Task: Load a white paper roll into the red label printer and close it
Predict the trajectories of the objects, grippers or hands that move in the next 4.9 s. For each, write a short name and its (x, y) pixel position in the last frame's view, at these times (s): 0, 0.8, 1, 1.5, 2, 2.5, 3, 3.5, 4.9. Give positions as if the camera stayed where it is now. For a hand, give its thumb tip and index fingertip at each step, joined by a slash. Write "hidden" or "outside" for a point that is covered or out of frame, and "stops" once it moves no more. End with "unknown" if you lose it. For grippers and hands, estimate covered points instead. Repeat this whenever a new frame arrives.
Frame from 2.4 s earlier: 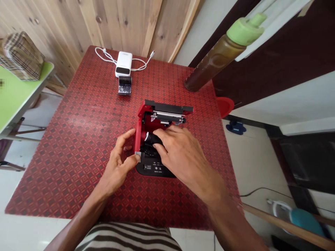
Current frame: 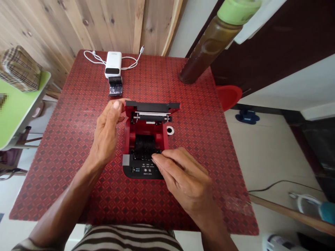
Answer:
black-wrapped white paper roll: (145, 144) hidden hidden hidden hidden hidden (146, 134) (145, 138) (180, 163)
left hand: (120, 104)/(131, 102) (132, 144)/(129, 125) (133, 145)/(130, 125) (126, 152)/(127, 131) (128, 153)/(127, 133) (129, 151)/(127, 132) (129, 152)/(127, 133) (129, 153)/(128, 133) (126, 153)/(126, 133)
right hand: (161, 158)/(152, 158) (160, 159)/(155, 160) (158, 159)/(154, 161) (170, 170)/(174, 159) (162, 180)/(173, 161) (162, 180)/(173, 161) (169, 179)/(175, 160) (156, 134)/(148, 137) (176, 166)/(174, 159)

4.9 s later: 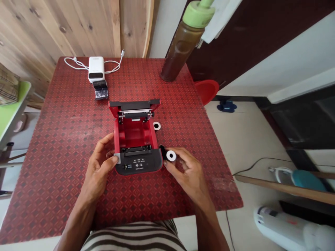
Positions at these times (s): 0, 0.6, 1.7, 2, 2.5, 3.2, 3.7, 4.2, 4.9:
black-wrapped white paper roll: (169, 155) (163, 154) stops
black-wrapped white paper roll: (157, 126) (157, 126) (185, 148) (144, 167) (130, 142) (133, 139) stops
right hand: (166, 159)/(163, 153) (171, 159)/(162, 148) (185, 162)/(170, 142) (144, 194)/(142, 161) (140, 147)/(132, 145) (139, 137)/(132, 139) (140, 135)/(134, 138) (137, 133)/(133, 136) (141, 143)/(136, 153)

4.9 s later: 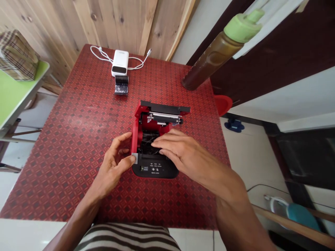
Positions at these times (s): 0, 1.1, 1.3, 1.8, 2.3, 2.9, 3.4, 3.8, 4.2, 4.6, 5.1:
black-wrapped white paper roll: (150, 138) (152, 140) (153, 149) hidden hidden hidden hidden (152, 142) (152, 142) (147, 138) (156, 138)
left hand: (136, 154)/(133, 135) (143, 104)/(148, 101) (146, 116)/(146, 123) (145, 144)/(139, 124) (141, 143)/(135, 126) (135, 153)/(134, 133) (136, 151)/(134, 133) (134, 152)/(134, 132) (129, 150)/(132, 133) stops
right hand: (158, 147)/(151, 155) (167, 164)/(156, 161) (172, 167)/(159, 162) (167, 161)/(159, 160) (167, 165)/(169, 150) (164, 176)/(179, 159) (162, 176)/(183, 159) (165, 177)/(183, 159) (168, 144)/(160, 143) (148, 137)/(145, 140) (158, 141)/(154, 139)

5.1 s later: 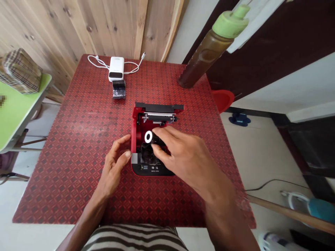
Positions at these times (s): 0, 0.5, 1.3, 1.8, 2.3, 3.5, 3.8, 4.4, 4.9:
black-wrapped white paper roll: (181, 157) (181, 157) (181, 157) (198, 158) (164, 145) (147, 141) (148, 140) (150, 140) (155, 141)
black-wrapped white paper roll: (154, 138) (186, 125) (175, 133) stops
left hand: (129, 149)/(132, 136) (128, 149)/(130, 136) (128, 149)/(131, 136) (128, 149)/(131, 136) (130, 150)/(131, 138) (131, 150)/(133, 139) (131, 150)/(132, 139) (129, 150)/(132, 139) (136, 108)/(140, 107)
right hand: (157, 140)/(152, 139) (180, 126)/(187, 125) (187, 151)/(184, 142) (184, 159)/(186, 153) (166, 154)/(163, 145) (152, 136)/(148, 140) (157, 141)/(147, 144) (157, 151)/(152, 158) (164, 162)/(151, 161)

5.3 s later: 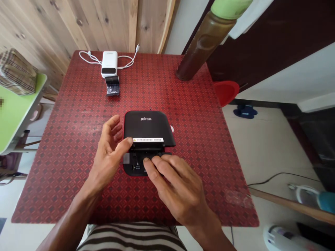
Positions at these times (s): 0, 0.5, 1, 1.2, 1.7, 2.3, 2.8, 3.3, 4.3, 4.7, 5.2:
black-wrapped white paper roll: hidden hidden hidden hidden hidden (146, 134) (146, 134) (142, 137) (191, 156) (173, 161) (173, 161)
left hand: (132, 135)/(122, 118) (133, 140)/(130, 126) (134, 141)/(130, 125) (131, 143)/(127, 127) (128, 152)/(126, 136) (128, 150)/(125, 134) (127, 153)/(126, 135) (128, 154)/(126, 136) (125, 153)/(125, 136) stops
right hand: (152, 167)/(143, 162) (151, 163)/(151, 146) (149, 161)/(155, 141) (153, 163)/(160, 143) (154, 176)/(169, 156) (157, 173)/(164, 155) (167, 132)/(157, 127) (146, 135)/(142, 135) (182, 154)/(189, 156) (169, 164)/(165, 161) (184, 149)/(179, 141)

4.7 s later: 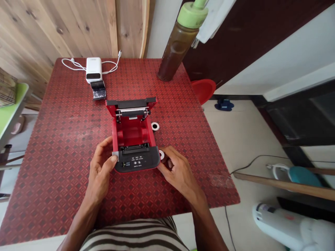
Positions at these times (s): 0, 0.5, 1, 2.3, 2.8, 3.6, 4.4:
black-wrapped white paper roll: (155, 127) (155, 127) (169, 124) (133, 143) (130, 137) stops
left hand: (115, 153)/(113, 138) (114, 153)/(113, 138) (115, 154)/(114, 138) (118, 153)/(116, 139) (118, 153)/(116, 139) (117, 152)/(116, 139) (103, 131)/(103, 120)
right hand: (159, 159)/(155, 157) (170, 144)/(166, 137) (162, 131)/(163, 125) (136, 145)/(130, 140) (135, 137)/(131, 137) (133, 133)/(131, 137) (140, 147)/(132, 152)

